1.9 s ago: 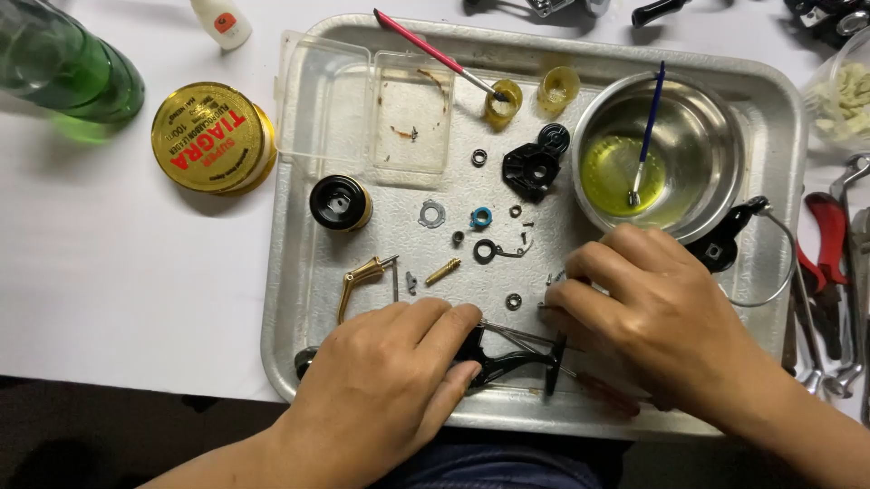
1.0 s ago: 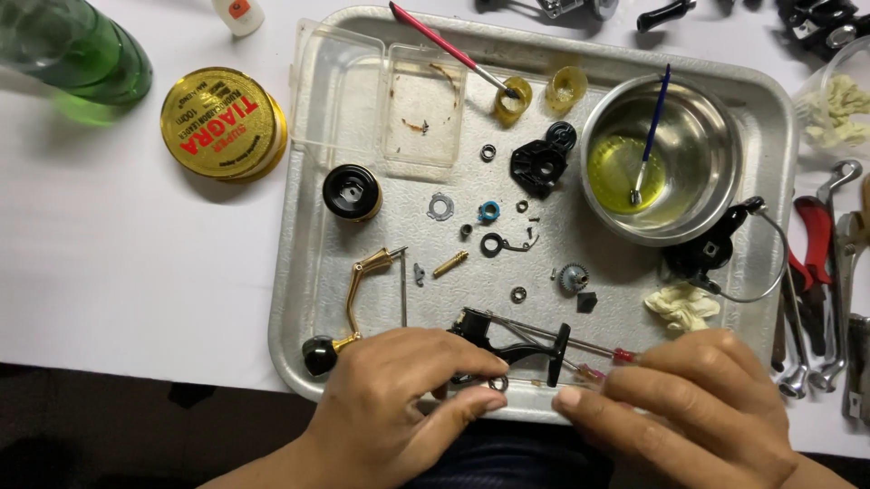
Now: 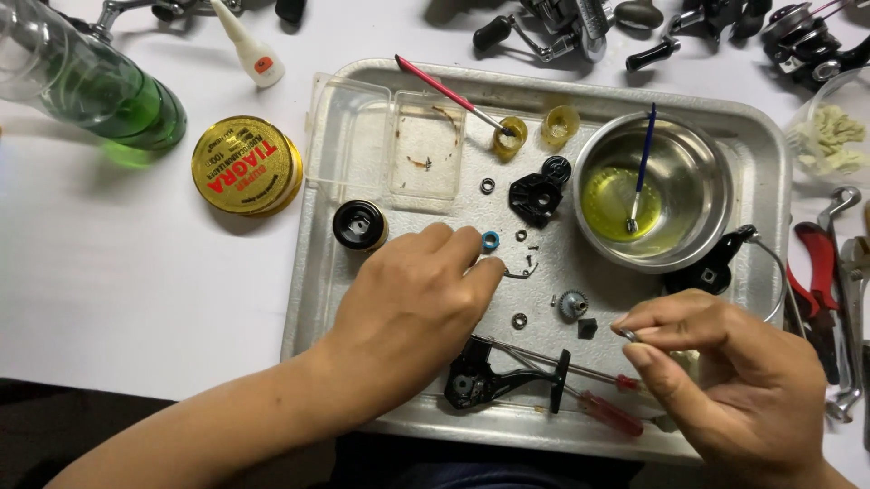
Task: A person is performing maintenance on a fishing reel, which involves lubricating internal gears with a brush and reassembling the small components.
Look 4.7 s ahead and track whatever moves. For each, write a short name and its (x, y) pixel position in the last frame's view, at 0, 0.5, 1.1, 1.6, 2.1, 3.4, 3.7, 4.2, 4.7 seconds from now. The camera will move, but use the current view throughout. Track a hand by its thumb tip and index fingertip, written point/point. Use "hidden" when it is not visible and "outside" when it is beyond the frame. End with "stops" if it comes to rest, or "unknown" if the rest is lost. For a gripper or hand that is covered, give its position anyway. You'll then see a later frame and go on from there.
small steel ball bearing: (629, 334) (617, 348) (628, 398) (561, 393) (535, 368) (529, 386) (544, 391) (535, 394) (537, 388)
black plastic ring: hidden hidden hidden (538, 396) (524, 375) (513, 384) (532, 390) stops
left hand: (470, 276)/(470, 289) (478, 268)/(482, 293) (492, 380)/(500, 366) (546, 415)/(554, 382) (521, 385)/(531, 379) (497, 380)/(505, 367) (514, 397)/(520, 380) (523, 397)/(528, 391) (514, 399)/(536, 379)
right hand: (633, 351)/(655, 352) (626, 358)/(629, 352) (638, 408)/(643, 402) (572, 401)/(574, 391) (544, 375)/(547, 362) (526, 395)/(542, 383) (541, 402)/(555, 386) (534, 398)/(538, 381) (546, 401)/(547, 392)

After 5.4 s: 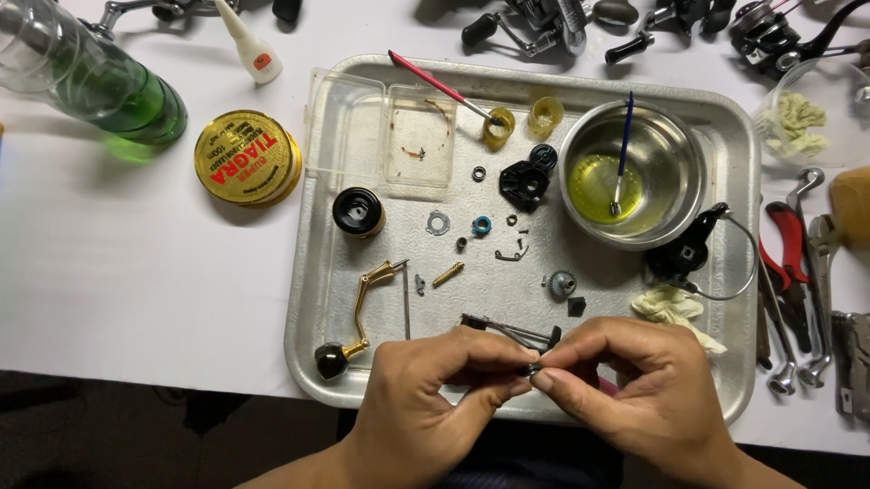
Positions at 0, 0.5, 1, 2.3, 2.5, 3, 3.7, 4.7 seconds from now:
brass pinion gear shaft: (447, 274) (447, 274) (447, 274) (490, 326) (519, 350) (534, 352) (546, 368) (544, 367)
small steel ball bearing: (534, 367) (526, 359) (509, 319) (552, 342) (540, 345) (556, 350) (567, 367) (542, 367)
black plastic ring: (529, 368) (522, 359) hidden (494, 278) stops
left hand: (526, 383)/(531, 359) (517, 367)/(509, 351) (479, 337)/(482, 329) (492, 339)/(496, 319) (514, 362)/(504, 343) (529, 363)/(517, 348) (545, 389)/(523, 371) (555, 385)/(531, 348)
right hand: (538, 378)/(548, 370) (536, 367)/(539, 365) (520, 324)/(526, 316) (558, 354)/(551, 328) (546, 355)/(542, 330) (558, 363)/(561, 352) (560, 388)/(581, 369) (556, 390)/(580, 380)

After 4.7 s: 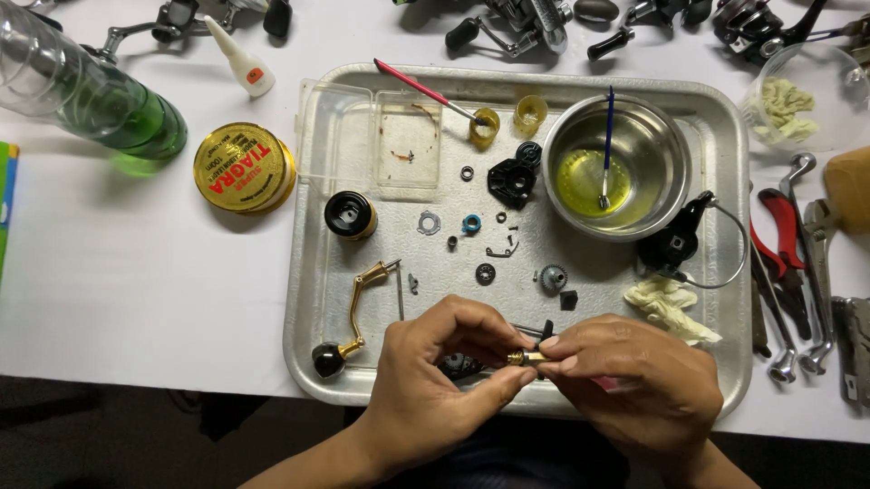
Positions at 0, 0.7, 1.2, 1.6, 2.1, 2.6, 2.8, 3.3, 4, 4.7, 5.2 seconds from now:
pink-handled brush: (428, 91) (428, 91) (428, 91) (428, 91) (408, 83) (414, 74) (449, 19) (506, 83) (499, 84) (640, 234) (602, 249)
brass pinion gear shaft: (527, 357) (527, 360) (492, 357) (470, 345) (499, 260) (487, 252) (486, 251) (485, 247) (485, 248) (500, 265) (501, 274)
small steel ball bearing: (526, 357) (533, 358) (501, 353) (482, 345) (502, 261) (488, 254) (491, 255) (489, 251) (488, 252) (501, 267) (502, 277)
left hand: (539, 375)/(514, 339) (517, 374)/(512, 347) (484, 360)/(480, 348) (458, 342)/(455, 335) (480, 254)/(477, 248) (471, 248)/(468, 242) (468, 250)/(466, 242) (468, 247)/(462, 242) (469, 249)/(464, 246) (483, 260)/(481, 256) (486, 265)/(484, 263)
right hand: (541, 380)/(564, 369) (535, 379)/(573, 375) (499, 385)/(513, 333) (470, 361)/(485, 318) (434, 104)/(437, 89) (427, 76)/(414, 56) (462, 47)/(443, 25) (498, 96)/(499, 92) (499, 96)/(495, 90) (624, 250)/(646, 223) (587, 262)/(596, 239)

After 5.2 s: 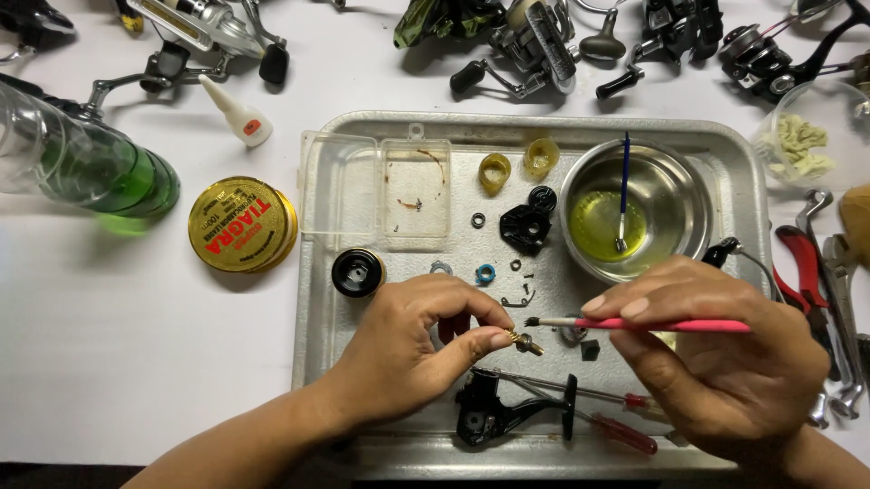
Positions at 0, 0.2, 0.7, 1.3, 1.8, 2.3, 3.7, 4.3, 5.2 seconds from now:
pink-handled brush: (639, 325) (621, 339) (632, 351) (733, 293) (586, 130) (566, 145) (619, 314) (621, 350) (620, 326)
brass pinion gear shaft: (526, 344) (524, 345) (523, 348) (512, 339) (502, 333) (506, 327) (520, 347) stops
left hand: (510, 336)/(506, 331) (512, 337)/(508, 332) (509, 336)/(509, 331) (500, 332)/(498, 331) (486, 330)/(480, 332) (488, 328)/(483, 328) (502, 345)/(486, 351) (502, 343)/(485, 347) (502, 350)/(477, 354)
right hand: (622, 337)/(633, 315) (605, 354)/(609, 331) (615, 368)/(622, 345) (694, 299)/(721, 282) (564, 139)/(580, 132) (557, 155)/(562, 142) (600, 325)/(623, 305) (599, 352)/(612, 337) (607, 343)/(615, 321)

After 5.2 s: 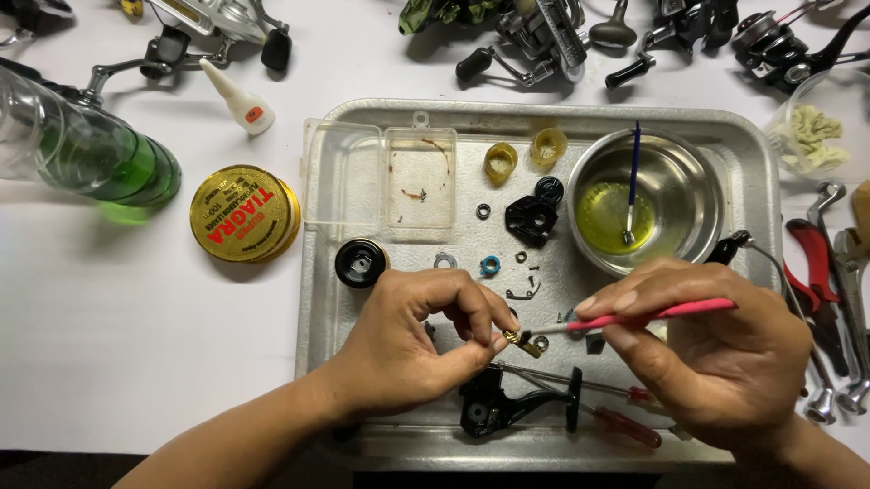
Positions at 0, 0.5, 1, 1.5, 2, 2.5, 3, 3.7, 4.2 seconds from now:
pink-handled brush: (629, 318) (591, 347) (613, 361) (589, 365) (654, 346) (649, 330) (637, 347) (669, 320) (599, 371)
left hand: (507, 342)/(481, 345) (505, 349)/(464, 358) (513, 358)/(481, 351) (508, 349)/(485, 340) (509, 340)/(504, 338) (500, 343)/(501, 343) (498, 340)/(502, 344) (498, 344)/(498, 347) (507, 354)/(495, 354)
right hand: (615, 335)/(623, 313) (562, 359)/(569, 343) (554, 360)/(575, 353) (551, 356)/(567, 349) (629, 361)/(643, 339) (670, 363)/(653, 331) (653, 379)/(639, 360) (659, 336)/(652, 320) (550, 366)/(561, 358)

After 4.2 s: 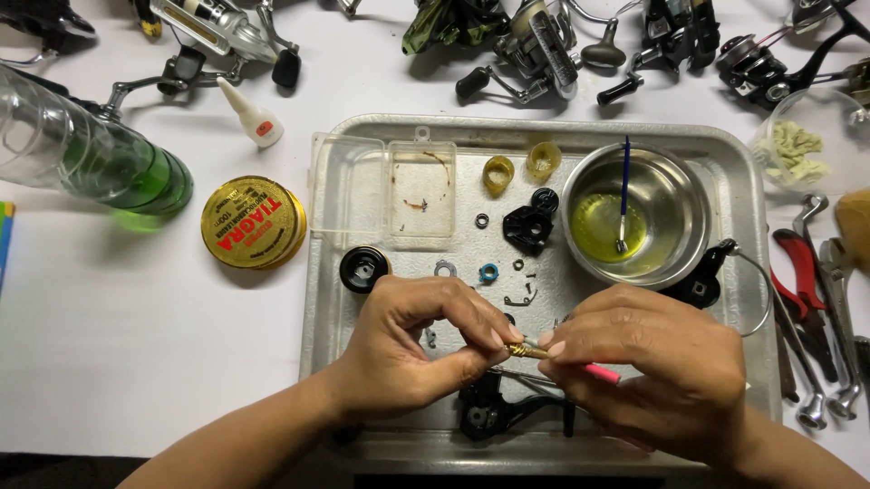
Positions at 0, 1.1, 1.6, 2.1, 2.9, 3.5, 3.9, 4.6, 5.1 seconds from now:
pink-handled brush: (593, 368) (648, 342) (640, 331) (642, 333) (632, 321) (641, 316) (636, 336) stops
left hand: (506, 353)/(494, 352) (508, 341)/(502, 335) (504, 341)/(505, 339) (508, 341)/(507, 339) (512, 346)/(514, 338) stops
right hand: (546, 364)/(557, 356) (635, 364)/(659, 336) (649, 359)/(657, 336) (650, 370)/(645, 337) (614, 333)/(638, 310) (627, 321)/(647, 307) (618, 347)/(634, 332) (615, 353)/(632, 336) (617, 357)/(634, 336)

